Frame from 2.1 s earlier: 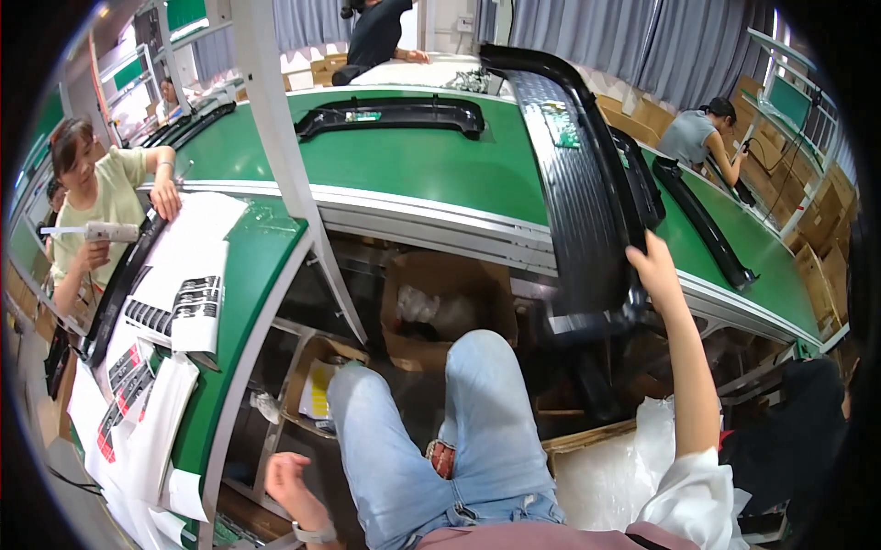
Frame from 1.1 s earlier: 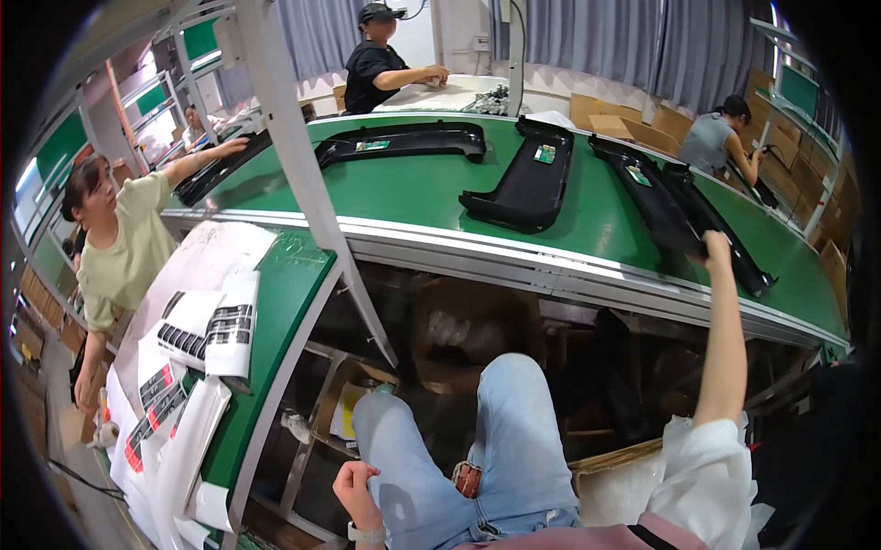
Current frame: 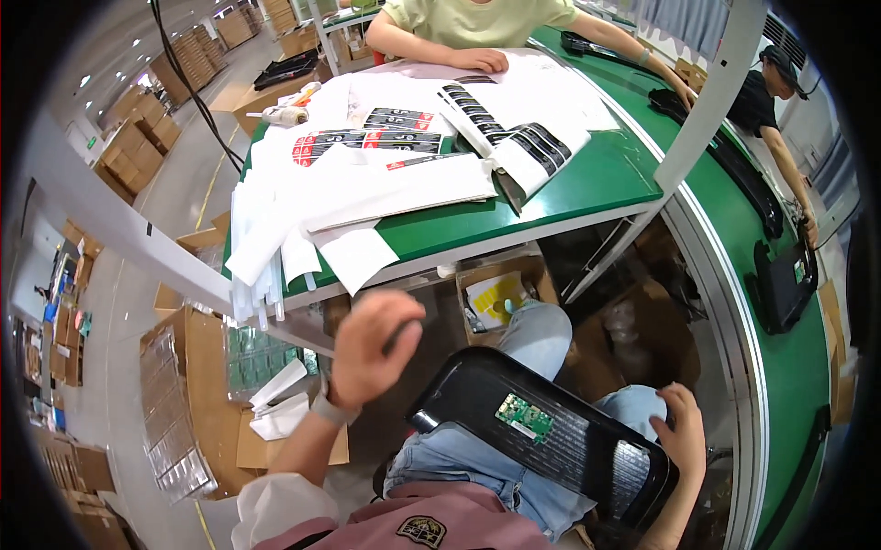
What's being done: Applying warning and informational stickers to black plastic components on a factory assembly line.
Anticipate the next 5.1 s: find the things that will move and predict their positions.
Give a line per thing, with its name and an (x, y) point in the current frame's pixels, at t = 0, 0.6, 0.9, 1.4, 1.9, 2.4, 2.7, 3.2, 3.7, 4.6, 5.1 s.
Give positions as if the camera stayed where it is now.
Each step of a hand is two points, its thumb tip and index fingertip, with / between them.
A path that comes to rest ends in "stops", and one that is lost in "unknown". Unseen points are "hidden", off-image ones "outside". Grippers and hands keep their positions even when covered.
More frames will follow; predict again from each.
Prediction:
white sticker backing strip: (427, 162) (432, 138) (445, 221) (487, 319) (495, 347) (497, 355) (497, 362) (498, 357) (506, 359) (511, 345) (361, 167)
red and black warning sticker: (424, 161) (432, 135) (483, 220) hidden hidden hidden hidden hidden hidden (536, 329) (673, 299)
left hand: (411, 329)/(414, 312) (395, 170)/(374, 162) (463, 235)/(450, 226) (511, 317)/(492, 309) (515, 343)/(485, 329) (516, 353)/(486, 337) (520, 358)/(486, 342) (518, 351)/(487, 341) (515, 352)/(487, 343) (511, 357)/(495, 345) (345, 164)/(328, 151)
right hand: (653, 426)/(661, 399) (574, 326)/(572, 308) (517, 250)/(515, 224) (530, 318)/(534, 308) (530, 327)/(533, 327) (533, 342)/(534, 338) (534, 342)/(537, 341) (540, 343)/(540, 337) (536, 349)/(539, 343) (573, 313)/(565, 313) (692, 317)/(691, 312)

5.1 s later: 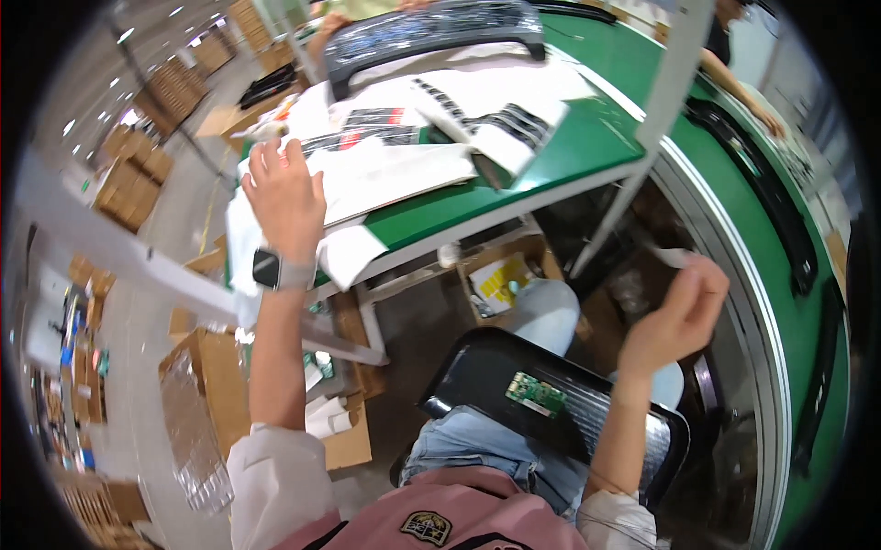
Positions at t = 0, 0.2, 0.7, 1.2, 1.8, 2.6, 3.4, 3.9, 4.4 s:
black plastic panel with circuit board: (551, 406) (551, 406) (551, 406) (557, 396) (591, 435) (579, 415) (574, 399) (589, 391) (605, 389)
red and black warning sticker: (668, 256) (587, 328) (607, 379) (618, 387) (631, 396) (560, 396) (550, 394) (546, 394) (538, 388)
left hand: (325, 167)/(307, 158) (537, 287)/(537, 312) (580, 387)/(571, 376) (505, 329)/(513, 322) (519, 405)/(548, 358) (530, 370)/(519, 363) (513, 369)/(492, 361) (511, 370)/(483, 358) (511, 365)/(482, 355)
right hand: (688, 271)/(686, 266) (580, 349)/(581, 352) (664, 391)/(661, 364) (671, 406)/(680, 411) (646, 435)/(655, 430) (597, 421)/(604, 432) (588, 416)/(596, 427) (584, 418)/(595, 428) (571, 436)/(567, 398)

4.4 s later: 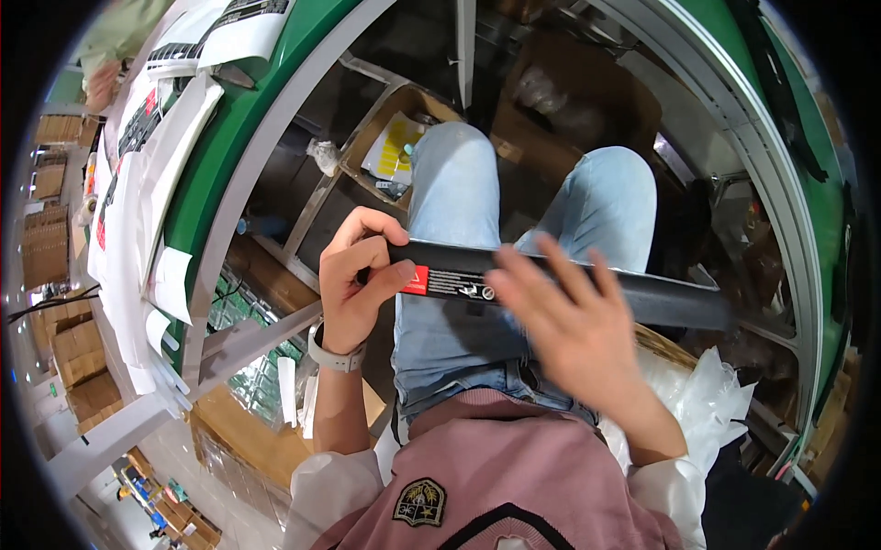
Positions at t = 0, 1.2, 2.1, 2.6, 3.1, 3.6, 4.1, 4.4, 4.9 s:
black plastic panel with circuit board: (544, 282) (789, 67) stops
black plastic panel with circuit board: hidden (825, 161) (588, 95) (484, 273) (494, 266) stops
white sticker backing strip: hidden hidden (146, 195) (146, 195) (123, 235) (84, 152) (175, 320) (316, 405) (313, 417)
white sticker backing strip: hidden hidden (138, 273) (138, 273) (141, 299) (87, 335) (196, 346) (317, 409) (310, 418)
left hand: (411, 275)/(371, 285) (375, 225)/(374, 246) (412, 191)/(403, 105) (348, 311)/(342, 286) (157, 338)/(119, 329) (133, 371)/(124, 347) (267, 391)/(250, 355) (357, 407)/(353, 397) (346, 391)/(337, 401)
right hand: (542, 320)/(510, 278) (819, 148)/(828, 138) (654, 325)/(688, 250) (285, 216)/(227, 209) (118, 186)/(97, 194) (64, 195)/(78, 221) (217, 358)/(186, 307) (319, 409)/(276, 386) (301, 387)/(284, 388)

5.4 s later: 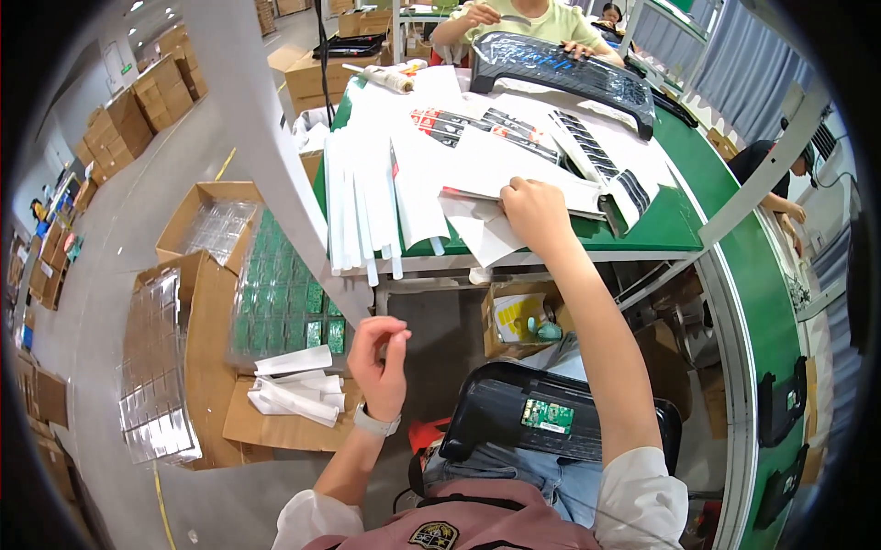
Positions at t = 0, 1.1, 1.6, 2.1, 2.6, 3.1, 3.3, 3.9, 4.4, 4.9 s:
black plastic panel with circuit board: (562, 419) (562, 419) (562, 419) (562, 419) (562, 419) (562, 419) (562, 419) (598, 422) (608, 429) (597, 431)
sheet of red and black warning stickers: (516, 201) (592, 243) (640, 280) (644, 310) (643, 309) (634, 311) (554, 167) (546, 165) stops
red and black warning sticker: hidden (565, 230) (629, 296) (635, 328) (635, 332) (617, 346) (672, 339) (684, 388) (695, 440) (601, 401)
left hand: (398, 333)/(398, 327) (542, 230)/(524, 206) (628, 297)/(625, 286) (640, 330)/(640, 311) (628, 326)/(634, 305) (615, 278)/(618, 279) (548, 144)/(557, 150) (585, 320)/(584, 304) (571, 355)/(572, 360) (569, 371)/(569, 381)
right hand: (507, 206)/(510, 197) (606, 243)/(604, 217) (668, 301)/(686, 278) (666, 323)/(680, 315) (662, 324)/(681, 311) (642, 345)/(651, 335) (683, 361)/(691, 362) (670, 439)/(686, 419) (677, 480)/(702, 463) (630, 429)/(635, 424)

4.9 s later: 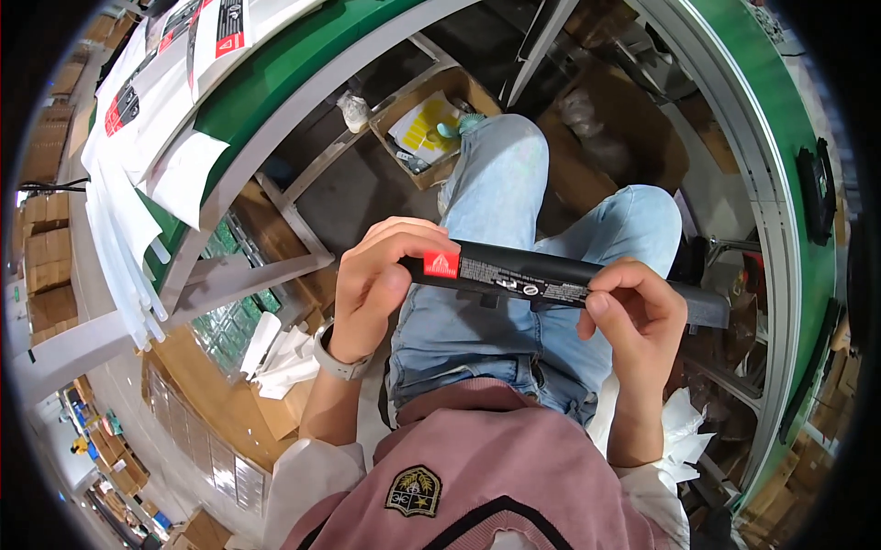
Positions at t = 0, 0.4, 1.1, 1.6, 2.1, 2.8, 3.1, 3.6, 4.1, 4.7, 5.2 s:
black plastic panel with circuit board: (551, 279) (546, 288) (525, 290) (535, 290) (536, 287) (551, 261) (524, 194) (721, 25) (742, 34) stops
black plastic panel with circuit board: (816, 192) (816, 192) (816, 192) (816, 192) (816, 192) (816, 192) (801, 129) (834, 279) (804, 230) (535, 274) (535, 274)
sheet of red and black warning stickers: (213, 21) (213, 21) (213, 21) (213, 21) (213, 21) (213, 21) (213, 21) (213, 21) (213, 21) (213, 21) (253, 7)
red and black warning sticker: (505, 278) (490, 287) (482, 291) (477, 292) (484, 291) (439, 234) hidden hidden hidden hidden hidden
red and black warning sticker: hidden hidden hidden hidden hidden hidden hidden hidden hidden (240, 26) (275, 30)
left hand: (414, 264)/(441, 260) (426, 267)/(412, 283) (429, 272)/(394, 291) (422, 272)/(381, 283) (422, 270)/(383, 287) (368, 238)/(386, 216) (321, 244)/(325, 246) outside unknown
right hand: (584, 302)/(591, 290) (552, 297)/(563, 296) (545, 298)/(558, 300) (542, 301)/(554, 301) (564, 294)/(585, 265) (809, 173)/(820, 194) (793, 154)/(783, 152) (796, 340)/(793, 335) (763, 400)/(775, 384) (659, 207)/(647, 183) (321, 19)/(303, 14)

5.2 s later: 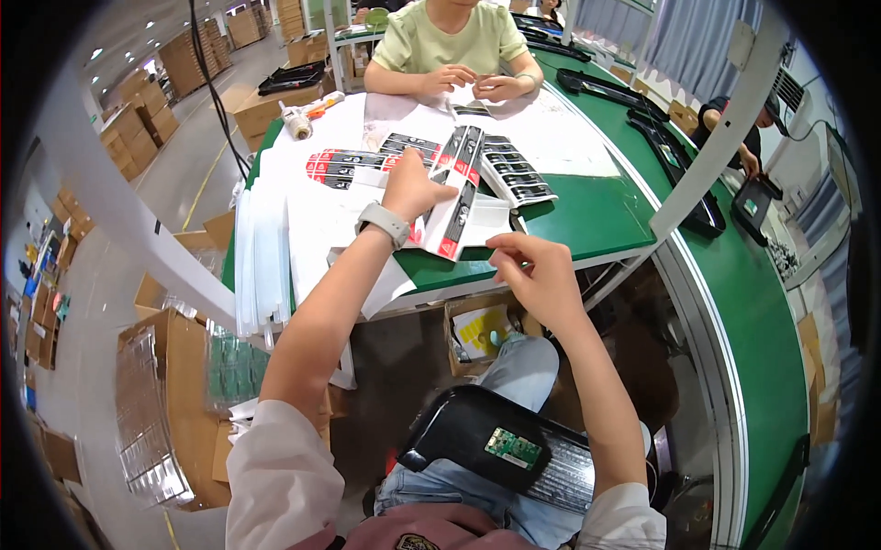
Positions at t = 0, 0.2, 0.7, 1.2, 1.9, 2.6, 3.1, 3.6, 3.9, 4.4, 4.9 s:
black plastic panel with circuit board: (523, 451) (523, 451) (523, 451) (523, 451) (523, 458) (560, 454) (554, 454) (543, 459) (542, 460) stops
sheet of red and black warning stickers: (452, 190) (476, 186) (547, 270) (556, 279) (404, 171) (404, 171) (404, 171) hidden hidden hidden hidden
red and black warning sticker: (457, 220) (479, 241) (523, 338) (528, 339) (599, 397) (599, 467) (532, 445) (514, 445) (515, 448) (506, 447) (506, 446)
left hand: (454, 186)/(424, 164) (480, 204)/(482, 193) (544, 302)/(552, 251) (551, 290)/(559, 261) (475, 262)/(476, 244) (511, 414)/(523, 406) (506, 418)/(500, 413) (497, 415)/(484, 408) (493, 417)/(482, 409) (485, 422)/(467, 402) (485, 420)/(465, 403)
right hand: (502, 254)/(494, 241) (527, 242)/(525, 216) (564, 305)/(575, 292) (570, 312)/(581, 293) (600, 457)/(618, 410) (613, 493)/(634, 466) (579, 455)/(581, 453) (561, 452)/(569, 455) (558, 455)/(566, 456) (553, 455)/(562, 458) (554, 455)/(569, 459)

